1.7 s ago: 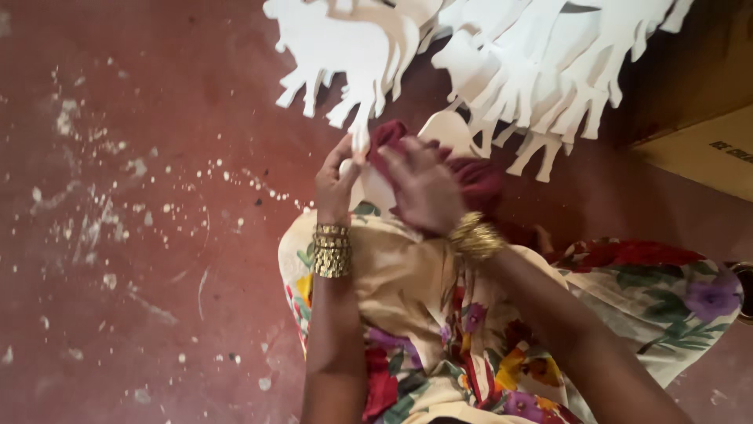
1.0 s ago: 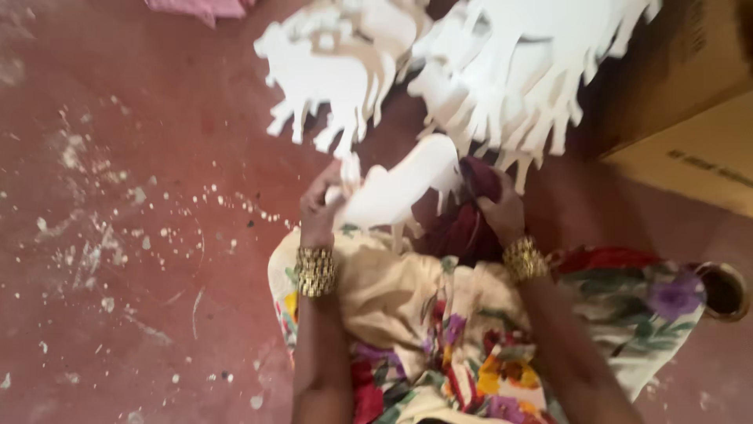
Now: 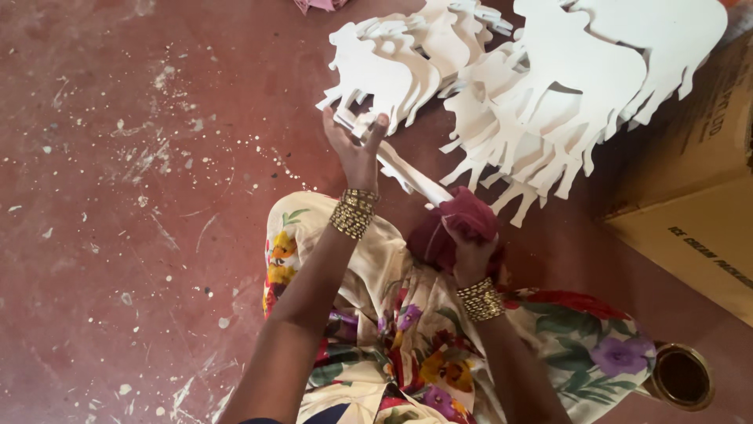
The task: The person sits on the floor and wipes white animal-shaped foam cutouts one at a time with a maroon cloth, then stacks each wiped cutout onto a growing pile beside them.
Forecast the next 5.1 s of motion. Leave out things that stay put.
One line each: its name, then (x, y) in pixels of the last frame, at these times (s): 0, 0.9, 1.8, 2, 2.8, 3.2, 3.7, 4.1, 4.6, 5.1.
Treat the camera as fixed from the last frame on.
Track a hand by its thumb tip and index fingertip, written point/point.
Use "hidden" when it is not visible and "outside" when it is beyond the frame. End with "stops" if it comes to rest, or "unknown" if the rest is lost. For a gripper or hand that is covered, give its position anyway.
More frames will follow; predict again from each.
maroon cloth: (456, 230) (488, 162) (427, 156) (390, 154) (485, 248) (448, 221) stops
white foam cow cutout: (400, 168) (376, 174) (373, 173) (374, 200) (367, 186) (354, 172) (397, 75) (380, 78) (373, 77) (373, 77)
left hand: (383, 121)/(330, 108) (380, 156)/(394, 135) (367, 165)/(392, 142) (369, 168)/(399, 156) (326, 142)/(338, 131) (312, 143)/(312, 134) (359, 129)/(360, 126) (360, 140)/(362, 134) (361, 145)/(359, 132) (482, 101)/(480, 92)
right hand: (446, 223)/(473, 206) (486, 155)/(499, 126) (428, 160)/(429, 120) (384, 160)/(368, 121) (467, 285)/(460, 248) (414, 217)/(409, 200) (440, 126)/(440, 125) (408, 120)/(411, 126) (543, 129)/(577, 109) (635, 137)/(631, 137)

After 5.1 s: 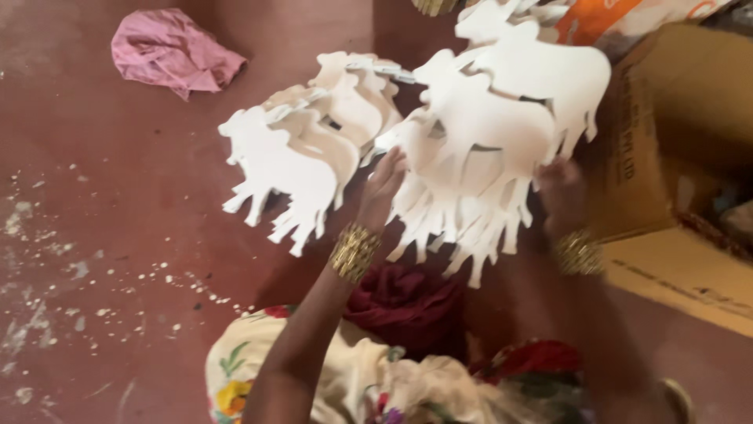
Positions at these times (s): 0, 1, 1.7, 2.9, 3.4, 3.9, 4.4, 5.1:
maroon cloth: (406, 300) (406, 300) hidden (430, 283) (431, 269) (425, 275) (400, 267) (401, 288)
white foam cow cutout: (488, 121) (531, 127) (408, 274) (374, 225) (380, 241) (381, 281) (367, 276) (380, 274)
left hand: (400, 168)/(395, 151) (378, 128)/(366, 107) (354, 269)/(354, 259) (360, 221)/(339, 202) (433, 192)/(395, 175) (439, 181)/(421, 168) (380, 210)/(373, 224) (408, 242)/(388, 215)
right hand: (546, 165)/(542, 164) (586, 172)/(569, 161) (466, 255)/(460, 252) (461, 255)/(467, 244) (441, 246)/(452, 191) (444, 224)/(446, 187) (382, 267)/(393, 234) (388, 294)/(408, 254)

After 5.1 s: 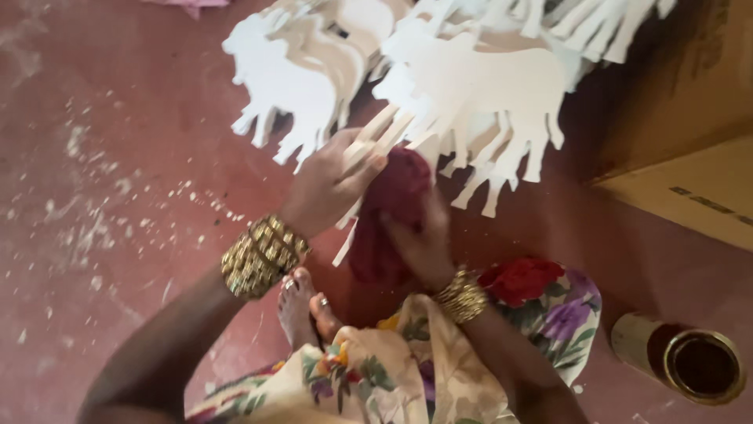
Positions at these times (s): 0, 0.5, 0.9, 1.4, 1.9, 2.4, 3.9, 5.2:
maroon cloth: (394, 206) (462, 187) (425, 211) (420, 207) (425, 201) (416, 171) (386, 194) (388, 215)
white foam cow cutout: (365, 188) (421, 204) (408, 157) (395, 180) (387, 174) (373, 175) (379, 144) (328, 136)
left hand: (393, 151)/(375, 122) (408, 230)/(420, 174) (388, 189)/(403, 130) (399, 165)/(396, 112) (400, 156)/(398, 103) (391, 111)/(404, 90) (341, 106)/(356, 88) (303, 137)/(309, 117)
right hand: (385, 214)/(407, 171) (486, 184)/(486, 147) (431, 216)/(432, 191) (420, 199)/(443, 168) (431, 175)/(479, 136) (403, 162)/(446, 133) (373, 218)/(387, 183) (391, 197)/(406, 168)

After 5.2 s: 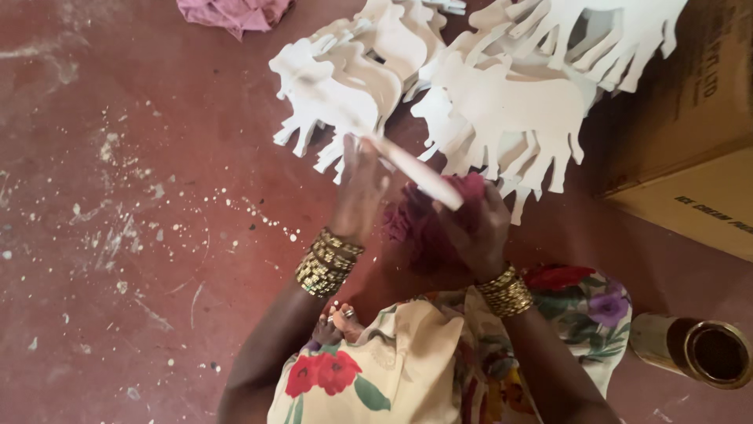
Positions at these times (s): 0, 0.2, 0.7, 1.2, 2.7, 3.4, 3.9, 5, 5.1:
maroon cloth: (438, 218) (464, 215) (449, 221) (415, 212) (428, 176) (448, 247) stops
white foam cow cutout: (382, 147) (352, 158) (336, 165) (334, 158) (383, 232) (320, 160) (347, 70) (335, 96) (335, 96)
white foam cow cutout: (624, 12) (624, 12) (624, 12) (624, 12) (624, 12) (624, 12) (624, 12) (624, 12) outside
left hand: (362, 146)/(359, 131) (353, 132)/(369, 137) (318, 145)/(335, 140) (328, 153)/(337, 147) (401, 226)/(400, 198) (306, 139)/(291, 119) (312, 119)/(300, 120) (377, 135)/(354, 126) (387, 131)/(366, 123)
right hand: (439, 202)/(456, 176) (423, 225)/(429, 207) (498, 231)/(501, 216) (389, 229)/(401, 188) (434, 188)/(452, 156) (383, 227)/(386, 190) (375, 126)/(372, 123) (632, 41)/(697, 24) (635, 22)/outside

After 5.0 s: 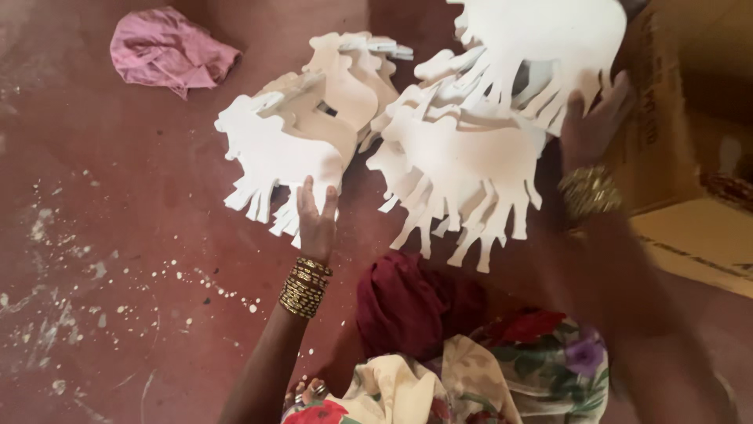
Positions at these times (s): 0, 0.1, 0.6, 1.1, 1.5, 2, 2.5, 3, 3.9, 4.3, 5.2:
maroon cloth: (414, 304) (414, 304) (414, 304) (414, 304) (392, 307) (415, 280) (418, 286) (367, 307) (424, 327) (411, 317) (402, 270)
white foam cow cutout: (553, 29) (550, 29) (556, 23) (380, 205) (292, 257) (346, 284) (358, 279) (369, 259) (328, 300) (327, 270) (326, 287)
left hand: (332, 189)/(308, 179) (341, 186)/(320, 175) (355, 192)/(342, 176) (212, 208)/(253, 161) (255, 261)/(246, 244) (319, 260)/(316, 250) (317, 258)/(321, 253) (331, 250)/(349, 230) (234, 305)/(267, 244) (283, 231)/(245, 197) (317, 256)/(341, 201)
right hand: (571, 81)/(629, 63) (571, 62)/(641, 35) (604, 55)/(607, 51) (520, 145)/(514, 122) (376, 256)/(388, 224) (418, 285)/(423, 241) (418, 283)/(431, 240) (363, 312)/(355, 270) (422, 284)/(419, 266) (404, 302)/(413, 290) (408, 241)/(425, 193)

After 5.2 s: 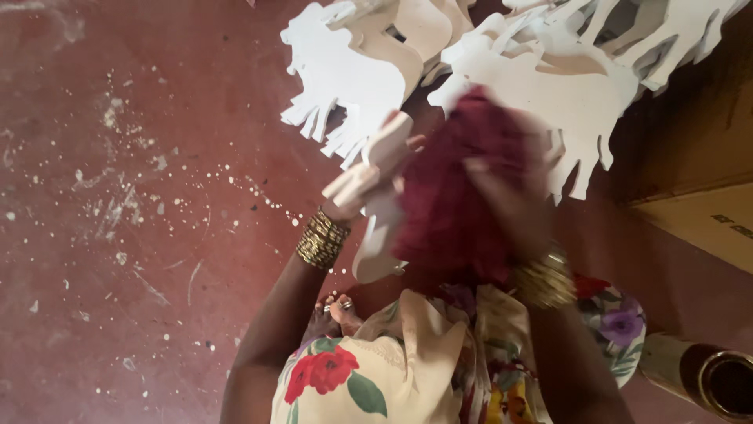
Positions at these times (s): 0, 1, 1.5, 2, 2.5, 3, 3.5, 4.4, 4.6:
maroon cloth: (468, 188) (445, 246) (466, 167) (472, 214) (446, 187) stops
white foam cow cutout: (382, 200) (390, 198) (417, 228) (400, 201) (336, 183) (387, 55) (356, 63) stops
white foam cow cutout: (671, 14) (671, 14) (671, 14) (671, 14) (671, 14) (671, 14) (671, 14) outside outside
left hand: (374, 174)/(403, 128) (400, 171)/(403, 135) (439, 197)/(442, 151) (391, 158)/(402, 146) (289, 126)/(285, 111) (299, 100)/(277, 95) (340, 117)/(332, 119) (415, 127)/(391, 108) (421, 127)/(398, 107)
right hand: (471, 171)/(499, 124) (420, 283)/(411, 259) (446, 186)/(451, 158) (487, 215)/(482, 187) (418, 242)/(414, 206) (423, 130)/(421, 121) (394, 118)/(393, 108) (696, 30)/(702, 39) (668, 26)/(683, 27)

